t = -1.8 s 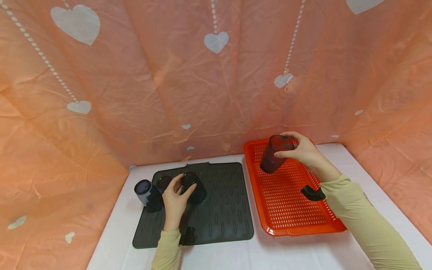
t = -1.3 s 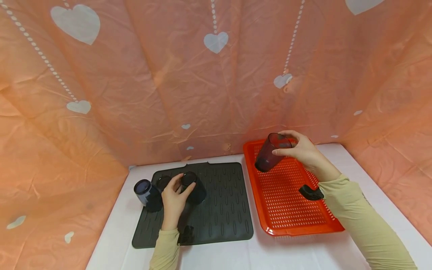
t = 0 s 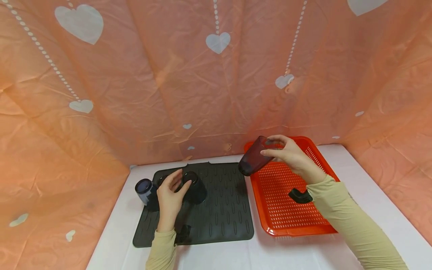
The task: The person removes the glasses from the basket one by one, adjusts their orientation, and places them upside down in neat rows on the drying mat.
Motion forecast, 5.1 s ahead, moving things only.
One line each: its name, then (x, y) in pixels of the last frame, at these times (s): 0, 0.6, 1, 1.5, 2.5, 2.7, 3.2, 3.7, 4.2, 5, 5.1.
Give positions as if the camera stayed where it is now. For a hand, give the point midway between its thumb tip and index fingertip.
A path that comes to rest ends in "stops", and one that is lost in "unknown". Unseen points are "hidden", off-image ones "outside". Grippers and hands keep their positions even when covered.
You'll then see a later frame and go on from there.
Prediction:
dark purple translucent glass: (257, 156) (251, 156) (246, 158) (242, 160) (240, 163) (239, 165) (237, 168) (234, 170) (231, 172) (221, 172) (219, 173)
left hand: (184, 175) (193, 173) (201, 173) (211, 172) (224, 172) (227, 172) (229, 174) (225, 176) (221, 176) (206, 177) (205, 178)
right hand: (263, 145) (259, 145) (256, 147) (252, 149) (249, 153) (248, 154) (245, 157) (243, 159) (242, 162) (255, 157) (256, 157)

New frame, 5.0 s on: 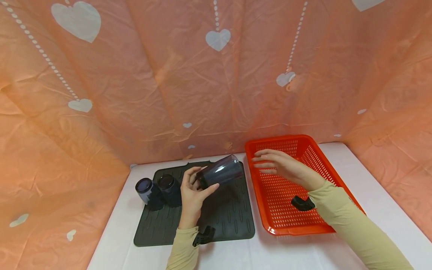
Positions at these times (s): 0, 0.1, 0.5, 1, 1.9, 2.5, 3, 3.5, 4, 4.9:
dark purple translucent glass: (221, 172) (220, 172) (216, 173) (213, 174) (213, 179) (214, 182) (217, 183) stops
left hand: (206, 177) (205, 177) (203, 177) (202, 175) (208, 176) (214, 177) stops
right hand: (255, 156) (257, 156) (263, 156) (269, 155) stops

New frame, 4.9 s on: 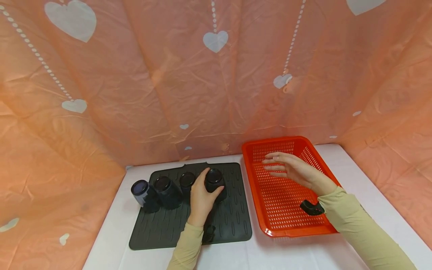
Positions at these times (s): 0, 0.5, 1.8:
left hand: (213, 177) (213, 178) (196, 170)
right hand: (267, 158) (267, 159) (275, 152)

